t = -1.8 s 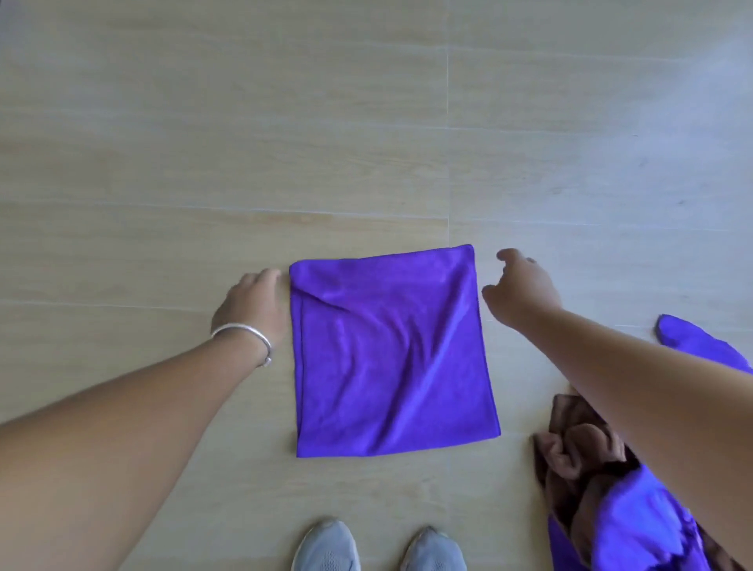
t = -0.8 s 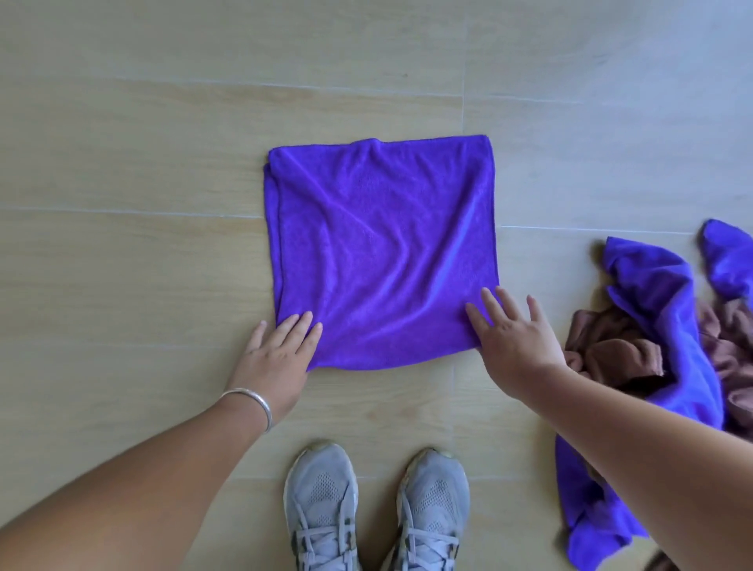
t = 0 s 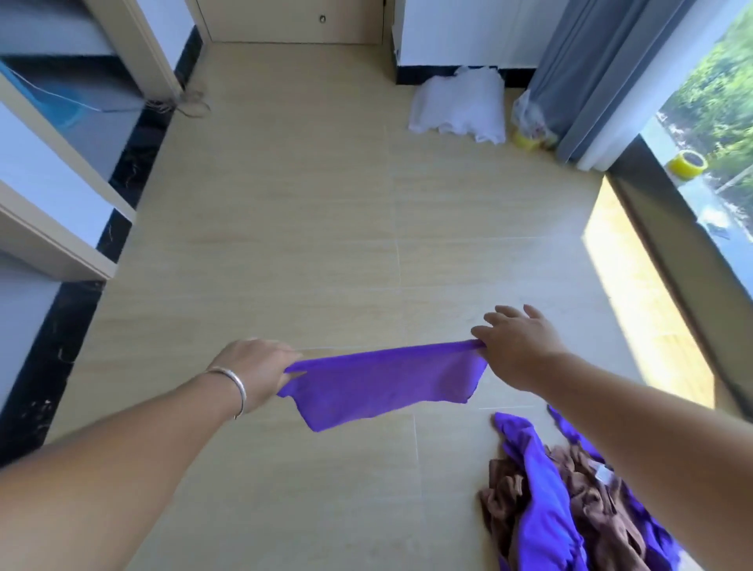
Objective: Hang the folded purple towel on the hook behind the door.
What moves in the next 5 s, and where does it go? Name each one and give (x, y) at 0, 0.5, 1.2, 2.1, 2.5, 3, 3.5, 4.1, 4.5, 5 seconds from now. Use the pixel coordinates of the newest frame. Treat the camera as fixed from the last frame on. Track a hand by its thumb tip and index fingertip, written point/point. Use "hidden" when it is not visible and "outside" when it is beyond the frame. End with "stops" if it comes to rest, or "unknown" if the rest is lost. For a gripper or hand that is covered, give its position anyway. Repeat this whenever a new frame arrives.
purple towel: (382, 381) (414, 185) hidden hidden hidden hidden hidden hidden hidden outside
left hand: (289, 368)/(293, 370) (190, 85)/(156, 112) unknown
right hand: (477, 340)/(472, 334) (662, 104)/(623, 151) unknown

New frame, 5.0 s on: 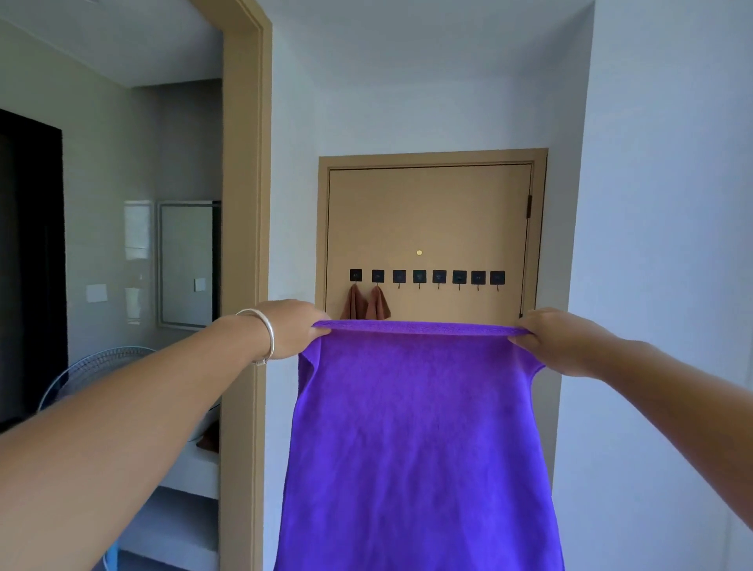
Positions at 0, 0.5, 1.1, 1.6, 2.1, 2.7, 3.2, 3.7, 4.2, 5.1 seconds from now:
purple towel: (420, 453) (366, 387) (391, 336) (394, 334) (382, 315) (386, 309) (390, 305) (393, 305) (401, 309) (396, 316)
left hand: (328, 324)/(314, 345) (314, 313)/(304, 326) (349, 290)/(343, 296) (360, 296)/(356, 301) (360, 287)/(361, 292) (371, 297)/(377, 296) (378, 288)/(388, 279) (380, 296)/(390, 285) (392, 308)/(400, 298) (403, 289)/(405, 280)
right hand: (511, 329)/(521, 351) (443, 315)/(445, 328) (443, 292)/(443, 301) (439, 299)/(437, 307) (427, 289)/(419, 294) (418, 292)/(409, 294) (411, 290)/(404, 281) (407, 296)/(404, 285) (407, 303)/(404, 293) (429, 298)/(427, 291)

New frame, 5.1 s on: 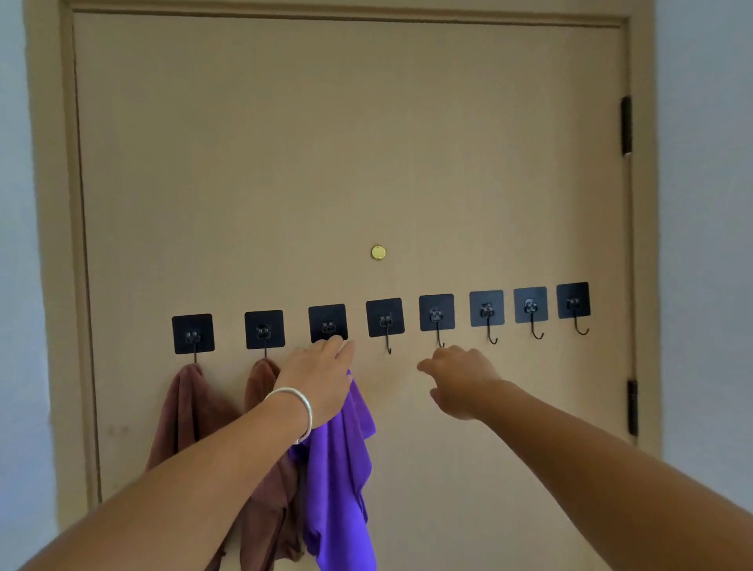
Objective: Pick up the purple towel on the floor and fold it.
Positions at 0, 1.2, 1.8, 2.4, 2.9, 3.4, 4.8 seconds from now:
left hand: (352, 367)/(353, 335) outside unknown

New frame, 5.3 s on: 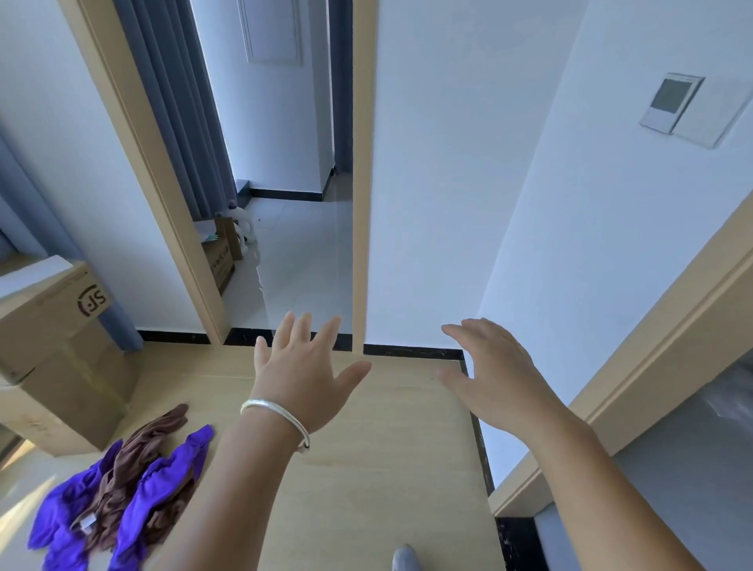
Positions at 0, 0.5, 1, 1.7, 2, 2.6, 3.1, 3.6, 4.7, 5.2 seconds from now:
purple towel: (156, 489) (156, 489) (156, 489) (156, 489) (156, 489) (156, 489) (156, 489) (165, 488) (92, 492) (87, 569)
left hand: (367, 354)/(336, 310) (366, 254)/(338, 231) (256, 225)/(229, 212) (97, 261)/(53, 261) (68, 297)/(20, 307) (124, 410)/(96, 420) (153, 446)/(137, 448) (173, 466)/(164, 473) (62, 491)/(61, 488) (110, 526)/(99, 511)
right hand: (439, 362)/(444, 320) (415, 261)/(413, 240) (293, 220)/(286, 204) (141, 244)/(121, 232) (115, 271)/(84, 261) (148, 373)/(123, 373) (185, 423)/(170, 420) (210, 445)/(187, 440) (98, 442)/(78, 448) (68, 500)/(35, 522)

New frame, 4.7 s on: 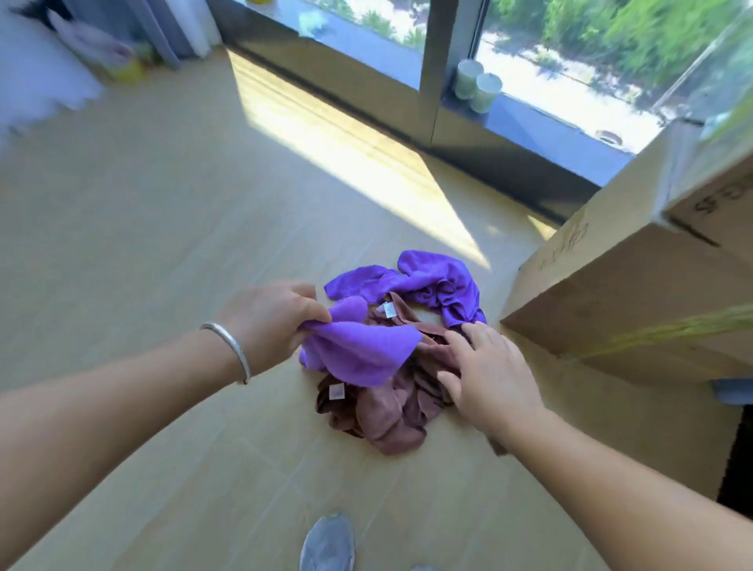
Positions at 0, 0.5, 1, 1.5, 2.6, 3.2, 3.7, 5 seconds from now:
purple towel: (355, 347) (110, 373) (113, 531) (113, 531) (172, 489) (12, 532) outside outside
left hand: (317, 323)/(335, 320) outside outside outside (198, 533)/(204, 527) outside unknown
right hand: (436, 371)/(444, 333) (167, 371)/(164, 305) (104, 569)/(94, 510) (172, 518)/(155, 480) (252, 445)/(250, 444) (93, 446)/(102, 444) outside outside

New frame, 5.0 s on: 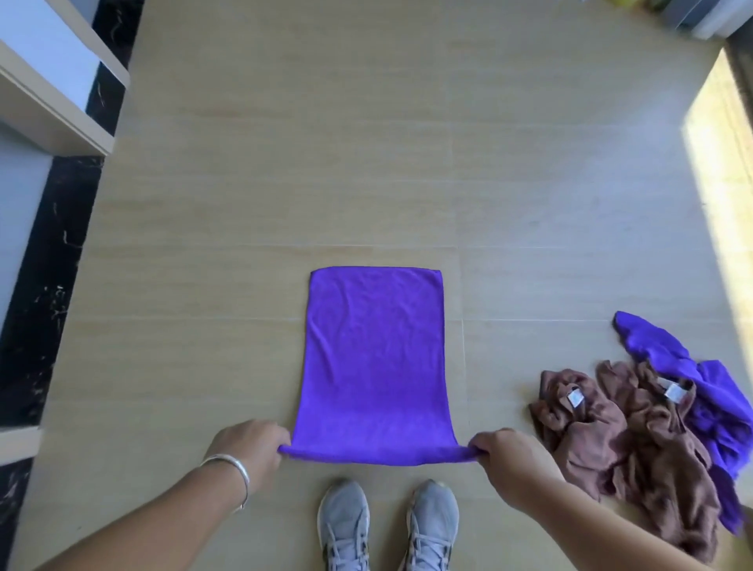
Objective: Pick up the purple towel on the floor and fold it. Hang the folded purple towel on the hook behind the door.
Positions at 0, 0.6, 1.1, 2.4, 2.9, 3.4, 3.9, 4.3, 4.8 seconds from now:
purple towel: (376, 367) (374, 342) (374, 342) (399, 283) outside hidden hidden hidden hidden
left hand: (282, 445)/(282, 445) (299, 291)/(298, 277) (336, 426)/(340, 386) (235, 254)/(278, 218) unknown
right hand: (477, 452)/(471, 450) (447, 298)/(438, 280) (415, 432)/(413, 381) (540, 253)/(510, 232) unknown

